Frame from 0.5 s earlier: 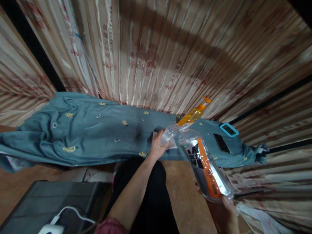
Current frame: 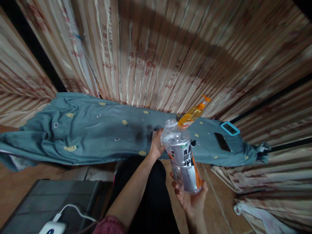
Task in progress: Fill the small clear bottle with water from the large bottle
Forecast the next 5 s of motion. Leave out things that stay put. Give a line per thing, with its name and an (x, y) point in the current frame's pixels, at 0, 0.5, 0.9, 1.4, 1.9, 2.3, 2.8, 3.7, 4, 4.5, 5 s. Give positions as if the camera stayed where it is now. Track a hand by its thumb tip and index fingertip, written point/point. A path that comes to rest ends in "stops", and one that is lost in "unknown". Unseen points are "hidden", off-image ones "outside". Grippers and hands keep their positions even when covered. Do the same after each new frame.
large clear bottle with orange label: (182, 159) (171, 150) (144, 140) (132, 113) stops
black bottle cap: (194, 143) (194, 143) (194, 143) (194, 143) (194, 143) (194, 143) (194, 143) (197, 140) (183, 123) (177, 124) (177, 124)
right hand: (202, 179)/(180, 168) (188, 166)/(167, 160) (161, 150)/(147, 151) (158, 174)/(153, 166) (171, 178)/(165, 172) (184, 169)/(181, 166) (191, 144)/(194, 140) (190, 139)/(191, 136) (181, 128)/(178, 122) (178, 128)/(173, 126) (175, 130)/(172, 122)

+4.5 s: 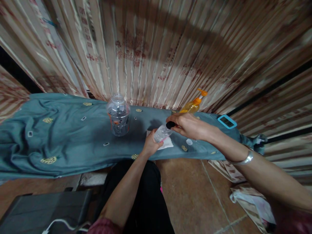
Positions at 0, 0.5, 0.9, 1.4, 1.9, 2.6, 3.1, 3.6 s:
black bottle cap: (171, 125) (170, 124) (170, 124) (171, 124) (170, 125) (169, 125) (167, 124) (162, 121)
right hand: (172, 128)/(167, 125) (170, 130)/(166, 121) (169, 129)/(167, 123) (165, 125)/(174, 125) (169, 130)/(168, 123) (167, 129)/(170, 126) (169, 133)/(171, 128) unknown

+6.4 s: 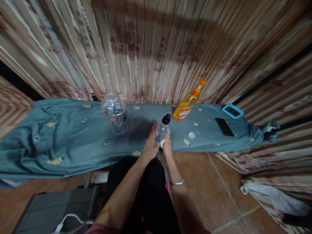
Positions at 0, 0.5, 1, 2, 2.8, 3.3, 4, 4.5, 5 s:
small clear bottle with pink label: (162, 131) (161, 131) (157, 130) (153, 122) hidden hidden (185, 118) stops
black bottle cap: (166, 119) (167, 119) (158, 121) (155, 110) hidden hidden (196, 106) stops
white bottle cap: (192, 135) (192, 135) (192, 135) (192, 135) (192, 135) (192, 135) (192, 135) (191, 135) (162, 134)
white paper tissue: (163, 140) (164, 141) (164, 133) (159, 140) stops
left hand: (159, 143)/(156, 125) (161, 142)/(156, 126) (162, 141)/(153, 129) (159, 132)/(147, 122) (165, 138)/(159, 123) (163, 138)/(159, 124) (156, 137)/(151, 124) (138, 132)/(115, 118) (129, 118)/(110, 107)
right hand: (162, 130)/(162, 128) (162, 128)/(161, 127) (161, 126)/(160, 124) (152, 130)/(155, 125) unknown

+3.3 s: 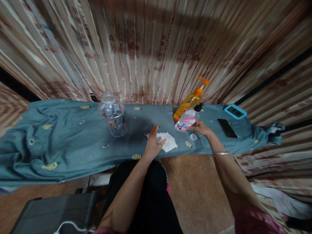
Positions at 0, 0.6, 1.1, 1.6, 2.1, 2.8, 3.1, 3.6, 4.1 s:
large clear bottle with orange label: (114, 117) (114, 117) (114, 117) (119, 114) (136, 122) stops
white bottle cap: (194, 136) (194, 136) (193, 137) (164, 137) (154, 112) (151, 117) stops
left hand: (164, 139)/(160, 125) (157, 139)/(151, 125) (138, 134)/(114, 120) (129, 119)/(109, 108) (142, 127)/(132, 114) (144, 130)/(139, 115) stops

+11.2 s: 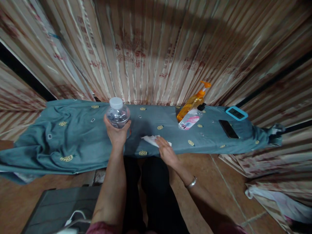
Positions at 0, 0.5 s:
white paper tissue: (155, 140) (158, 123)
right hand: (153, 148)/(154, 141) (150, 126)/(153, 121)

